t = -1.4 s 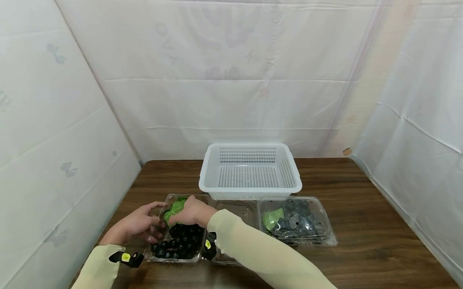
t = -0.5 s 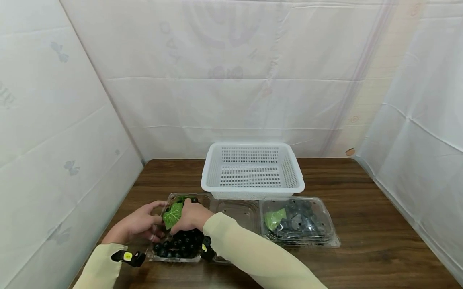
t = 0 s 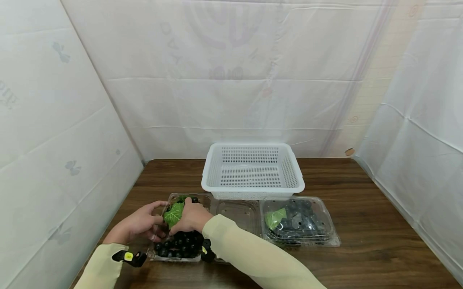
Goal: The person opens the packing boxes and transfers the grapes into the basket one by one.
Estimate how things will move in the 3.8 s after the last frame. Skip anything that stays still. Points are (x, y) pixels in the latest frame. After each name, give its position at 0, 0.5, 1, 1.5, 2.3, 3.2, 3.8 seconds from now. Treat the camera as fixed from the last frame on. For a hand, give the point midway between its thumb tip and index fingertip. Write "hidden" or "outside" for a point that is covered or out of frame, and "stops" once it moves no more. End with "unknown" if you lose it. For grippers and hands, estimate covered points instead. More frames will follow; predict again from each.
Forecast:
bunch of black grapes with green leaf: (182, 231) (182, 231) (183, 229) (184, 228) (190, 217) (193, 204) (205, 184)
right hand: (171, 216) (173, 216) (173, 214) (173, 210) (179, 196) (182, 185) (199, 165)

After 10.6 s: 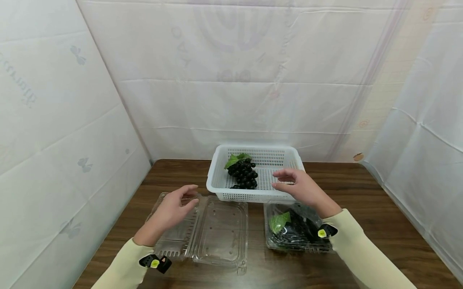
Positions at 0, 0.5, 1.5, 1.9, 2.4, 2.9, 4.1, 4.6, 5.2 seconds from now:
left hand: (191, 194) (204, 199) (237, 220) (250, 226) (258, 229) (261, 229) stops
right hand: (267, 181) (271, 195) (274, 237) (273, 236) (273, 236) (274, 237) (271, 237) stops

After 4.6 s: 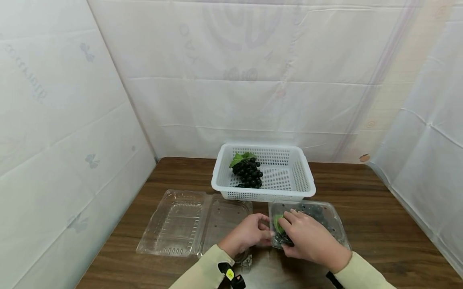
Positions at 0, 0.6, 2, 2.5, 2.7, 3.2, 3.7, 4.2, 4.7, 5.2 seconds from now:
right hand: (276, 236) (276, 235) (273, 229) (275, 225) (277, 230) (298, 233) (316, 233) (319, 233) (320, 230) (323, 229)

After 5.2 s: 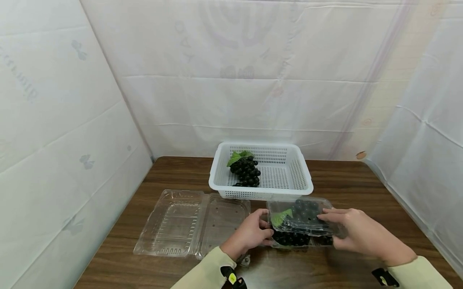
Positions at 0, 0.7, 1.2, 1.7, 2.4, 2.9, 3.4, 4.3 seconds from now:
bunch of black grapes with green leaf: (301, 227) (306, 235) (314, 238) (324, 247) (319, 249) (309, 247) (300, 245) (294, 244)
clear plastic clamshell box: (304, 225) (310, 229) (319, 229) (332, 230) (336, 227) (333, 230) (325, 237) (317, 241)
left hand: (267, 223) (270, 227) (277, 230) (286, 233) (283, 225) (275, 216) (269, 209) (264, 206)
right hand: (321, 227) (335, 212) (347, 198) (360, 186) (375, 192) (385, 206) (384, 225) (368, 240)

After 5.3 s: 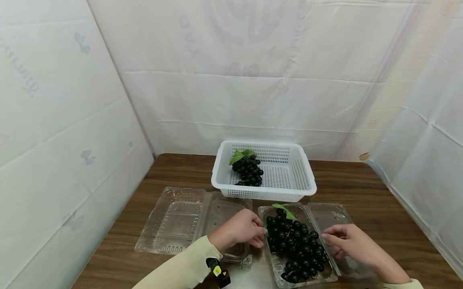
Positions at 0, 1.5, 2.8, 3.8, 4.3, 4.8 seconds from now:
bunch of black grapes with green leaf: (296, 244) (287, 236) stops
left hand: (260, 231) (256, 220) stops
right hand: (318, 237) (302, 216) (273, 218) (270, 220) (270, 218) (273, 213)

